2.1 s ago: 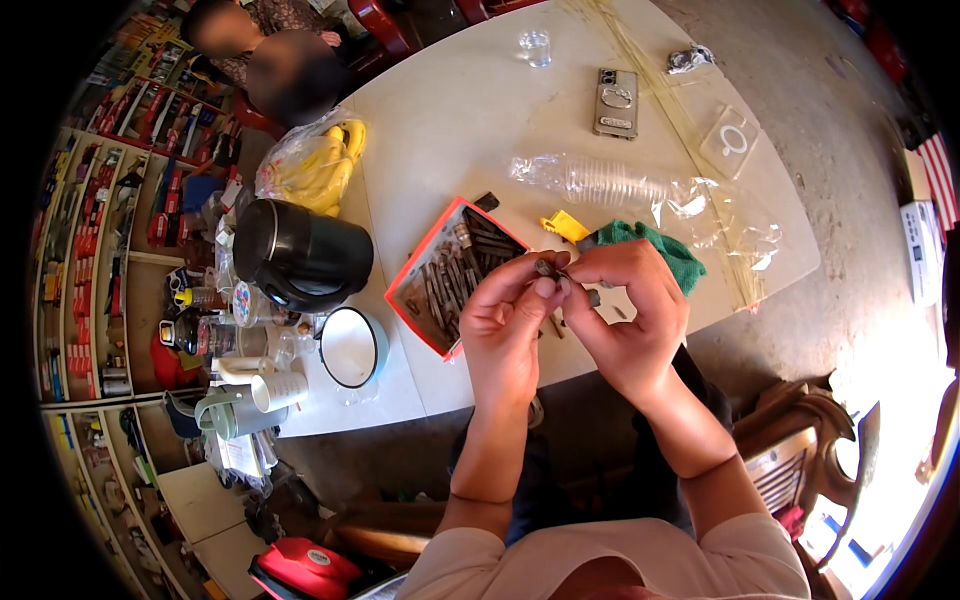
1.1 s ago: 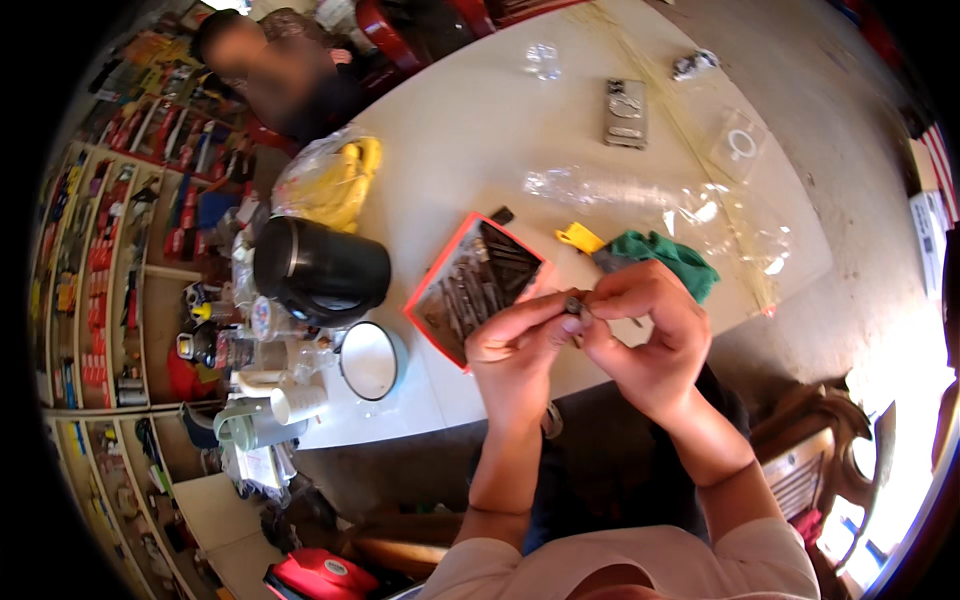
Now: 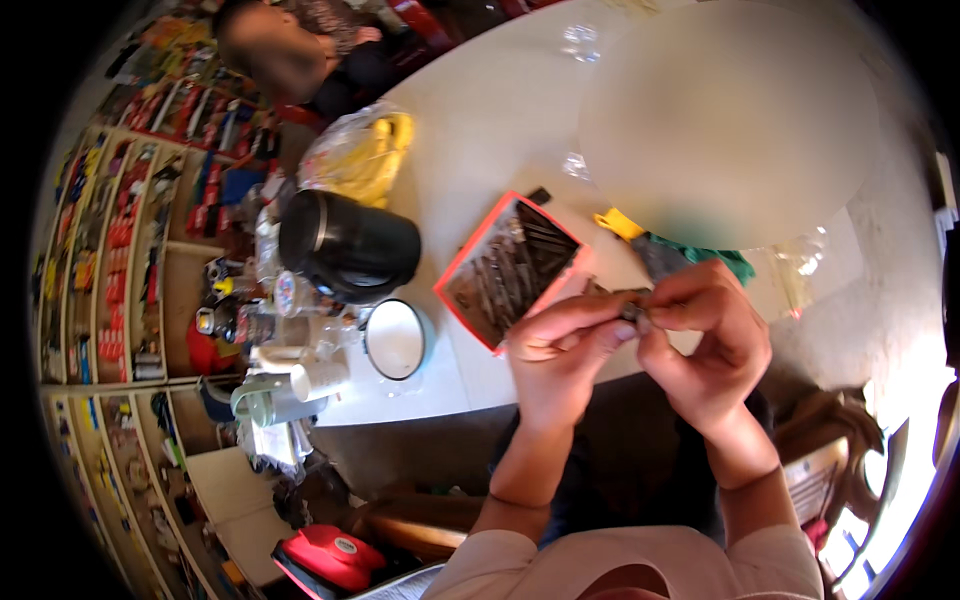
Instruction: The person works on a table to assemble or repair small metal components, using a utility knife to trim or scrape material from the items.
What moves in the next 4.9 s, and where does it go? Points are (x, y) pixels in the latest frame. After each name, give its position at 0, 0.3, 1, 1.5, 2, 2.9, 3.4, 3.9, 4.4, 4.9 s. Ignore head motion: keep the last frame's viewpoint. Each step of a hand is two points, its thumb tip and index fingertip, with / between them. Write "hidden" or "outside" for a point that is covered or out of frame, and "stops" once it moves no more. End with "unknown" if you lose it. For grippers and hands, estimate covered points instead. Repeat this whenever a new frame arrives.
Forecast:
metal tap bit with shiny end: (630, 312) (625, 314) (617, 311) (616, 308) (615, 298) (615, 294) (625, 289) (592, 291) (578, 287) (592, 279)
small folded sandpaper scrap: (643, 315) (641, 317) (634, 315) (634, 313) (637, 303) (629, 302) (643, 295) (636, 280) (626, 286) (617, 275)
left hand: (628, 329)/(621, 295) (627, 334)/(617, 306) (621, 331)/(612, 300) (620, 329)/(608, 297) (609, 314)/(613, 282) (616, 311)/(608, 281) (621, 304)/(621, 269) (585, 303)/(587, 265) (579, 297)/(574, 260) (584, 297)/(594, 259)
right hand: (646, 320)/(666, 321) (648, 321)/(667, 327) (647, 317)/(665, 326) (647, 317)/(664, 325) (648, 313)/(668, 312) (638, 307)/(657, 311) (648, 298)/(668, 292) (644, 292)/(656, 282) (637, 297)/(649, 285) (633, 289)/(643, 272)

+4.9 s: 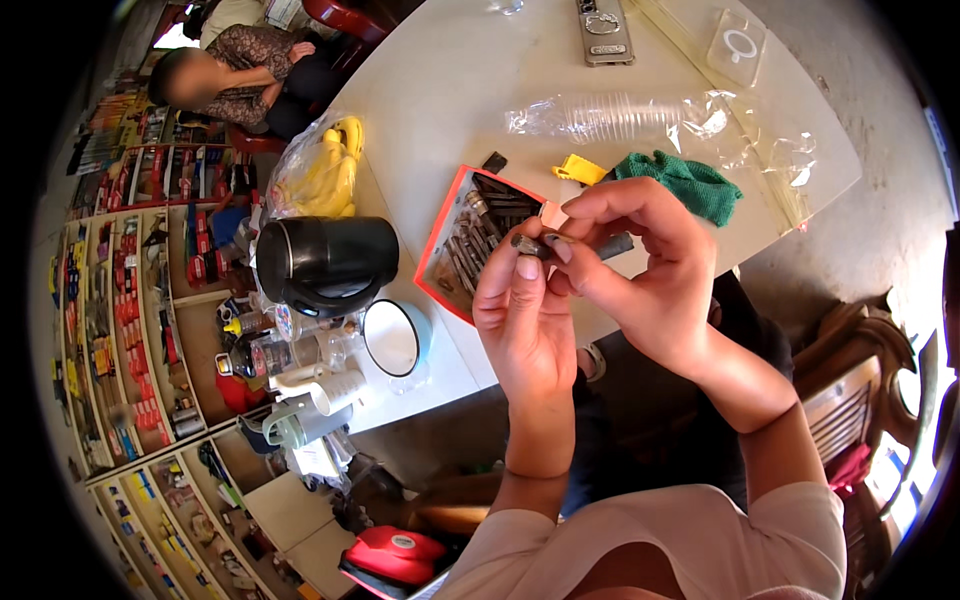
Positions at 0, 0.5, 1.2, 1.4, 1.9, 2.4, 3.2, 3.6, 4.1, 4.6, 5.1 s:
metal tap bit with shiny end: (530, 246) (550, 230) (562, 236) (553, 234) (564, 241) (565, 241) (571, 250) (584, 263) (561, 247) stops
small folded sandpaper scrap: (552, 237) (561, 232) (574, 239) (567, 236) (578, 236) (576, 245) (583, 259) (592, 253) (583, 227) (581, 229) (576, 248)
left hand: (524, 267)/(528, 223) (539, 252)/(540, 218) (562, 260)/(551, 225) (555, 260)/(542, 225) (564, 259)/(553, 226) (567, 265)/(552, 236) (579, 275)/(562, 252) (588, 284)/(575, 259) (559, 265)/(551, 231) stops
right hand: (576, 248)/(580, 227) (575, 241)/(581, 233) (583, 252)/(590, 236) (578, 250)/(586, 233) (584, 246)/(593, 228) (581, 247)/(590, 236) (590, 264)/(599, 253) (598, 259)/(607, 242) (589, 241)/(596, 225) (588, 246)/(595, 224) (581, 261)/(602, 231)

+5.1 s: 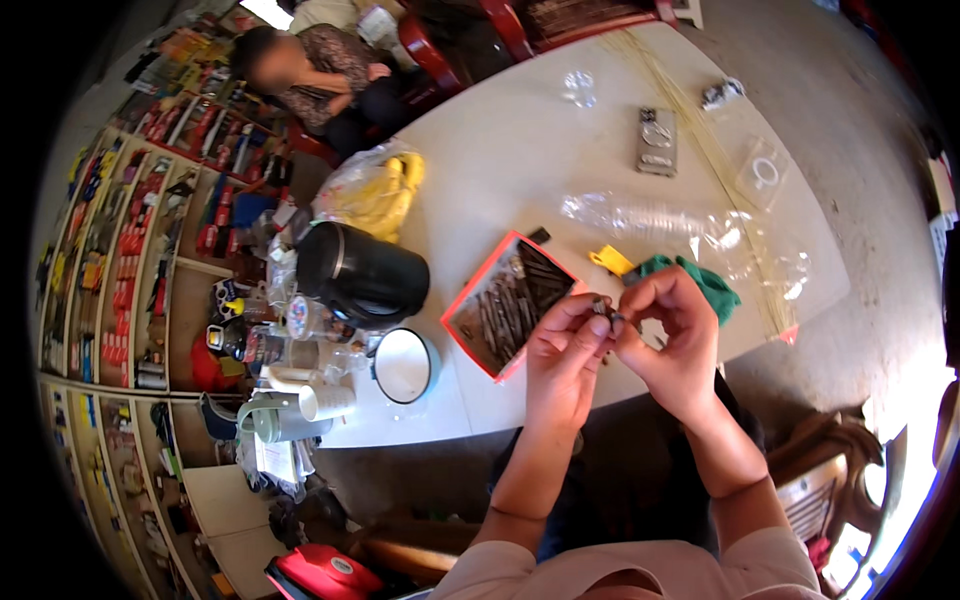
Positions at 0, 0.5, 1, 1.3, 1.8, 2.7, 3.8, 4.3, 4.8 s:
metal tap bit with shiny end: (600, 309) (599, 328) (591, 320) (590, 320) (590, 315) (589, 311) (596, 317) (603, 320) (605, 320)
small folded sandpaper scrap: (615, 315) (612, 337) (603, 333) (602, 327) (602, 322) (623, 301) (612, 315) (621, 322) (623, 320)
left hand: (598, 324)/(595, 298) (589, 340)/(596, 318) (585, 332)/(590, 309) (590, 327)/(595, 309) (590, 324)/(592, 303) (582, 324)/(580, 291) (594, 332)/(594, 301) (603, 338)/(601, 310) (598, 337)/(599, 308)
right hand: (616, 325)/(636, 305) (609, 352)/(624, 332) (607, 345)/(617, 335) (608, 337)/(617, 328) (607, 334)/(612, 322) (630, 308)/(633, 299) (615, 324)/(622, 316) stops

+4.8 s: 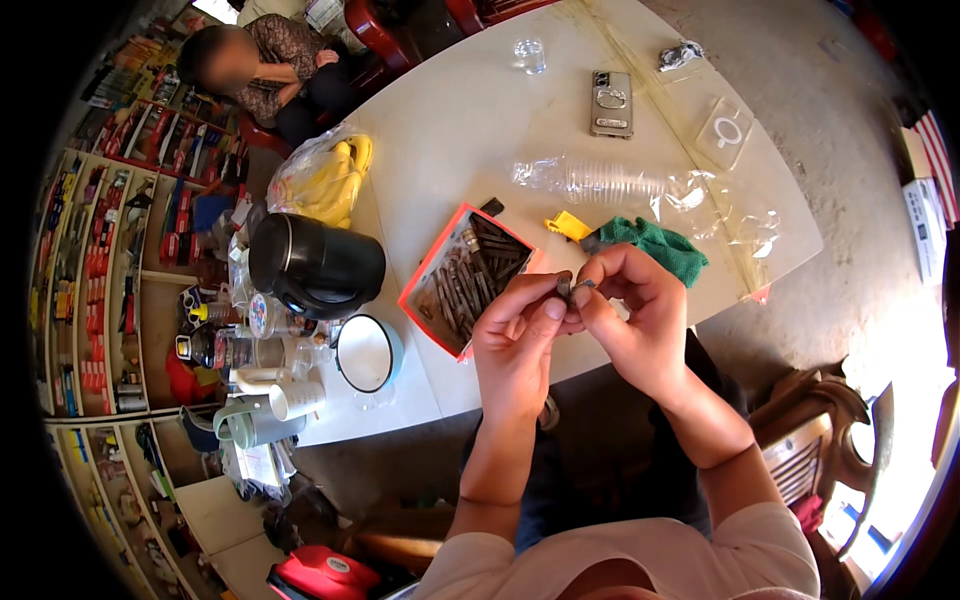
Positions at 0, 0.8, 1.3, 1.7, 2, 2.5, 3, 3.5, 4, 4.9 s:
metal tap bit with shiny end: (564, 286) (567, 289) (572, 296) (560, 294) (560, 295) (559, 296) (562, 342) (551, 332) (547, 317) (536, 321)
small folded sandpaper scrap: (583, 285) (585, 286) (591, 285) (580, 293) (578, 294) (580, 294) (610, 286) (594, 306) (586, 305) (570, 304)
left hand: (557, 305)/(556, 275) (563, 311)/(556, 283) (569, 317)/(559, 291) (562, 317)/(552, 294) (559, 319)/(550, 295) (560, 318)/(553, 295) (536, 350)/(574, 329) (523, 336)/(563, 315) (528, 325)/(548, 303) (535, 337)/(484, 282)
right hand: (582, 292)/(587, 284) (581, 295)/(590, 287) (583, 297)/(592, 289) (576, 305)/(586, 294) (575, 306)/(584, 299) (575, 305)/(584, 298) (614, 295)/(613, 290) (599, 317)/(599, 304) (588, 320)/(590, 305) (572, 323)/(572, 307)

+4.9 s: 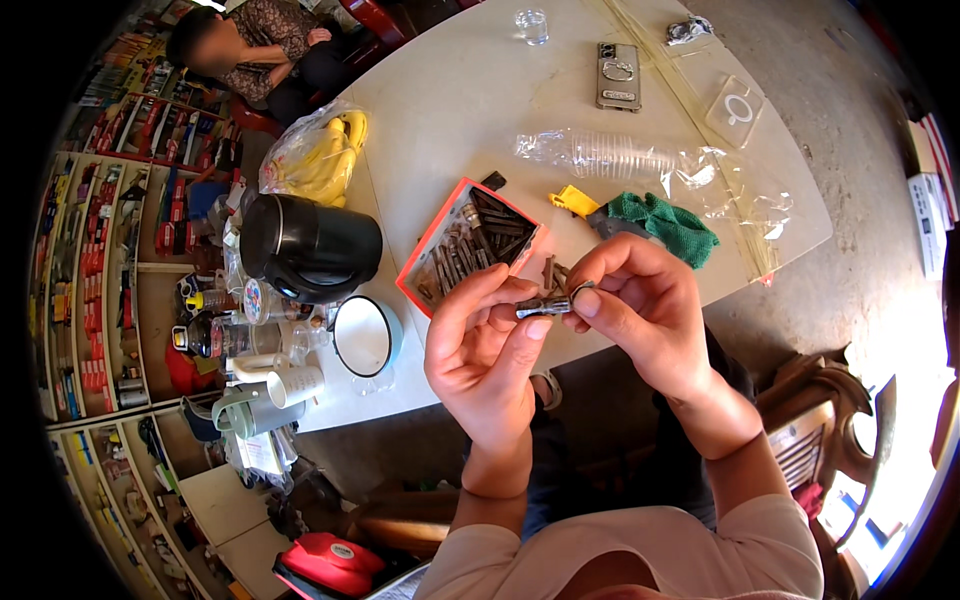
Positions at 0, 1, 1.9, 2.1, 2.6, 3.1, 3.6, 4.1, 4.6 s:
metal tap bit with shiny end: (545, 306) (560, 306) (620, 293) (615, 286) (601, 263) hidden hidden hidden hidden
small folded sandpaper scrap: (582, 288) (572, 276) (621, 277) (616, 278) (619, 226) (694, 172) (645, 197) (620, 276) (620, 276)
green cloth: (667, 223) (667, 223) (667, 223) (667, 223) (667, 223) (667, 223) (667, 223) (640, 196) (663, 158)
dark gray sandpaper sheet: (614, 225) (614, 225) (614, 225) (614, 225) (614, 225) (614, 225) (614, 225) (615, 222) (649, 182)
left hand: (544, 324)/(486, 264) (560, 309)/(549, 284) (604, 298)/(598, 276) (600, 295)/(594, 275) (581, 272)/(571, 258) (432, 288)/(424, 282) (556, 289)/(541, 267) (558, 281)/(550, 256) (576, 263)/(575, 235)
right hand: (584, 308)/(583, 290) (574, 285)/(576, 278) (631, 277)/(644, 270) (626, 274)/(641, 268) (639, 223)/(641, 214) (704, 169)/(703, 174) (654, 201)/(656, 199) (635, 244)/(639, 215) (651, 204)/(665, 160)

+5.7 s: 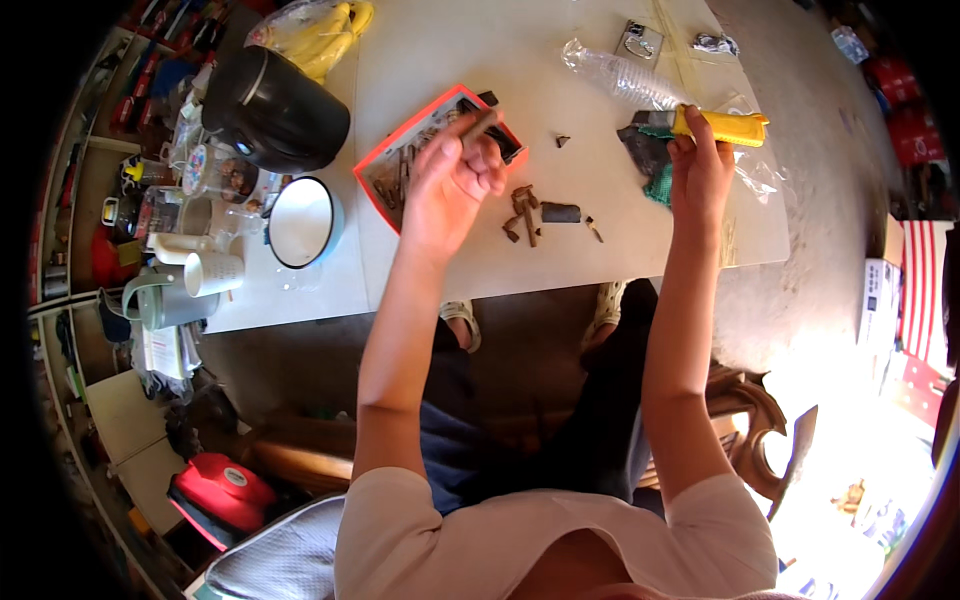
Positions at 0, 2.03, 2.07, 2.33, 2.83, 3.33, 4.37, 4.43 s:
rusty metal bit: (480, 127) (536, 219) (543, 211) (573, 182) (566, 168) (578, 168) stops
yellow utility knife: (708, 126) (741, 382) (749, 360) (737, 259) (695, 211) (705, 209) (713, 191) (705, 193)
red box of metal bits: (425, 157) (425, 157) (425, 157) (425, 157) (425, 157) (442, 159) (396, 141) (390, 150)
left hand: (447, 148)/(490, 121) (538, 228)/(523, 195) (542, 224)/(527, 191) (573, 200)/(556, 168) (576, 184)/(557, 154) (500, 191)/(486, 162) (418, 187)/(398, 175) (398, 210)/(379, 197)
right hand: (693, 111)/(689, 113) (734, 365)/(734, 351) (737, 349)/(738, 335) (719, 247)/(716, 235) (682, 198)/(680, 190) (693, 192)/(691, 187) (695, 180)/(691, 172) (692, 179)/(688, 171)

